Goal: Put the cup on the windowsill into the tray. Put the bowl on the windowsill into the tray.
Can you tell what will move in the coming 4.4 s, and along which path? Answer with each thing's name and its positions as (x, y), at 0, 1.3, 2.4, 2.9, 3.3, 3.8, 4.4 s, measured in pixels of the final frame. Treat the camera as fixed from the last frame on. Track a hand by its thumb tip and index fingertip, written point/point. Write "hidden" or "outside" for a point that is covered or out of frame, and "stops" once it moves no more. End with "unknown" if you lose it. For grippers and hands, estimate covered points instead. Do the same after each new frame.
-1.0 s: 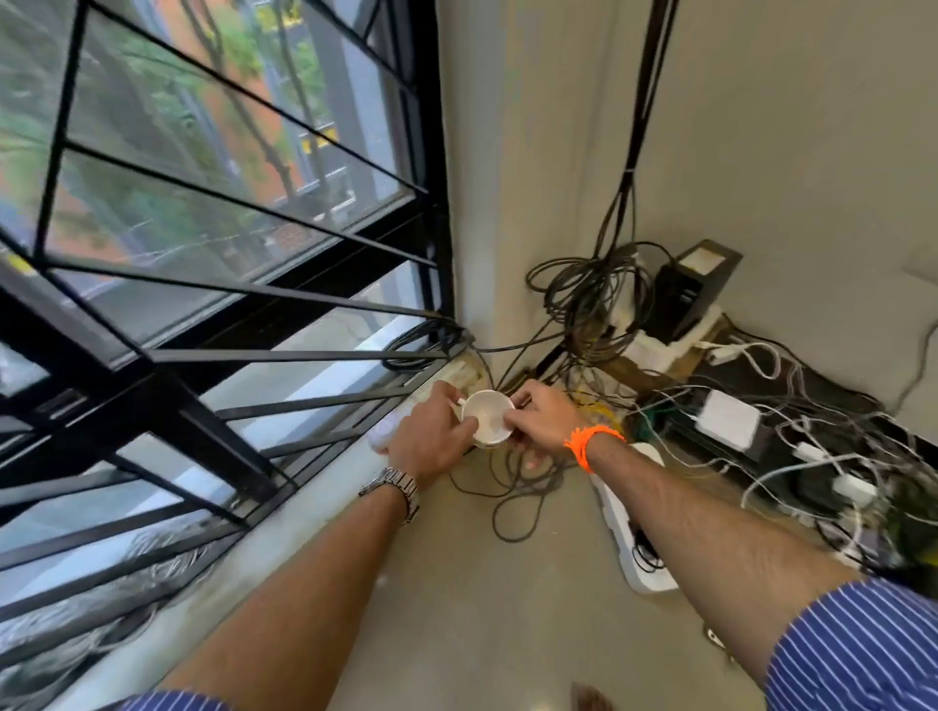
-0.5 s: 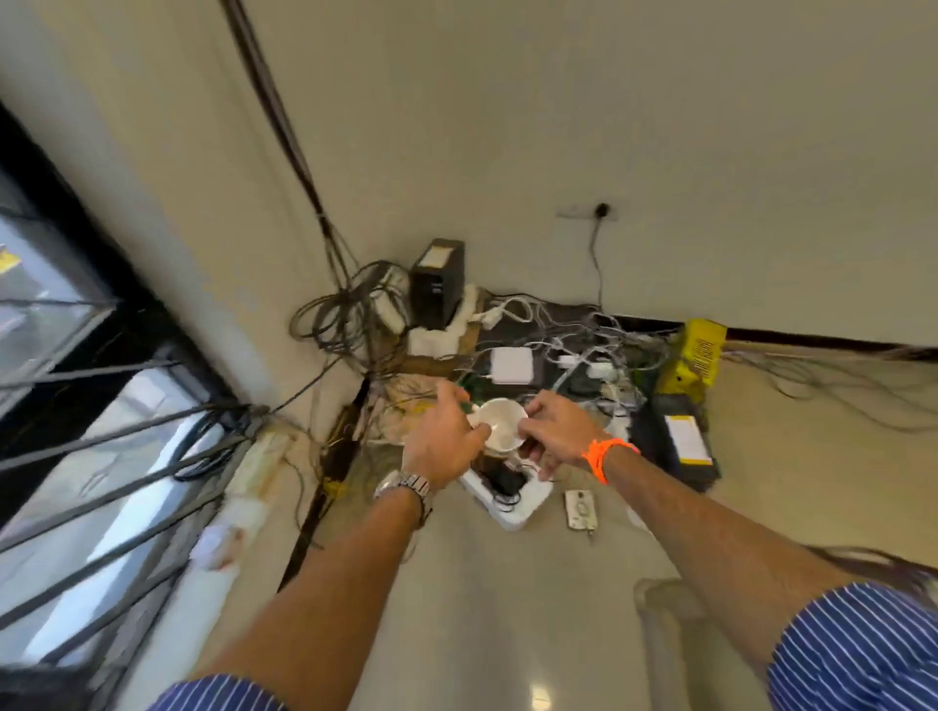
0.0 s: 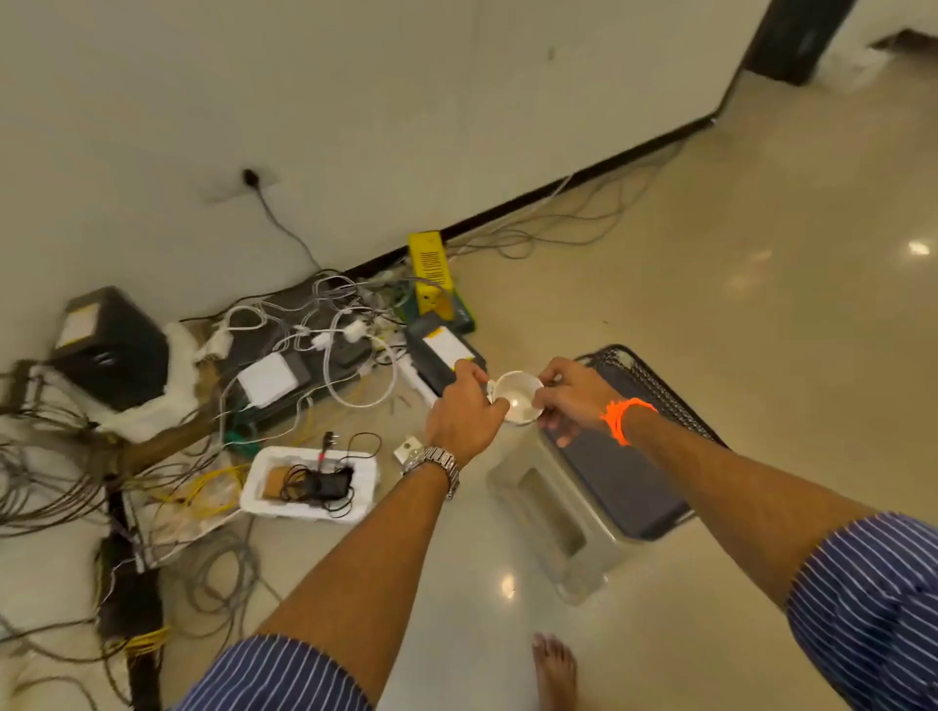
small white cup: (517, 397) (655, 494) (646, 499) hidden hidden hidden hidden
left hand: (506, 403)/(485, 382) (639, 488)/(633, 476) (516, 417)/(491, 379) (196, 482)/(124, 446) outside outside outside
right hand: (538, 405)/(540, 393) (662, 510)/(661, 512) (566, 412)/(576, 391) (287, 437)/(279, 380) outside outside outside

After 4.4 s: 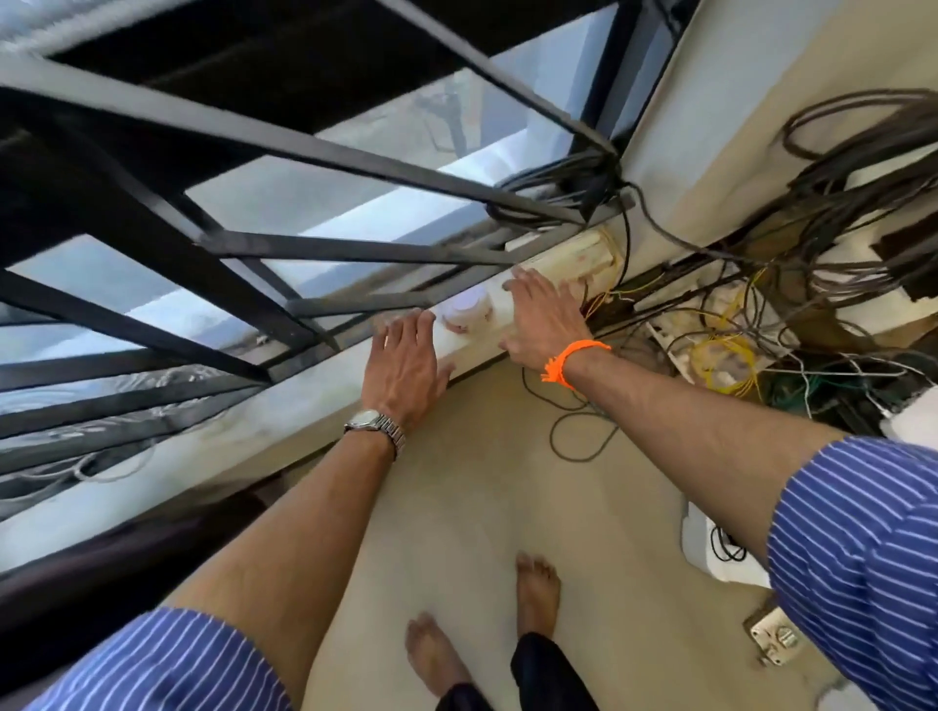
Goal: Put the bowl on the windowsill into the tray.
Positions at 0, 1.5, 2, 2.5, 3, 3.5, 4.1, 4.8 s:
white patterned bowl: (467, 309) (462, 317) (476, 331) (517, 313) (735, 370) outside hidden outside
left hand: (452, 364)/(428, 318) (459, 339)/(437, 306) (461, 347)/(451, 307) (471, 315)/(475, 305) (646, 351)/(642, 322) outside outside outside
right hand: (503, 340)/(508, 280) (458, 345)/(474, 291) (479, 338)/(498, 308) (560, 306)/(561, 308) (837, 391)/(795, 384) outside unknown

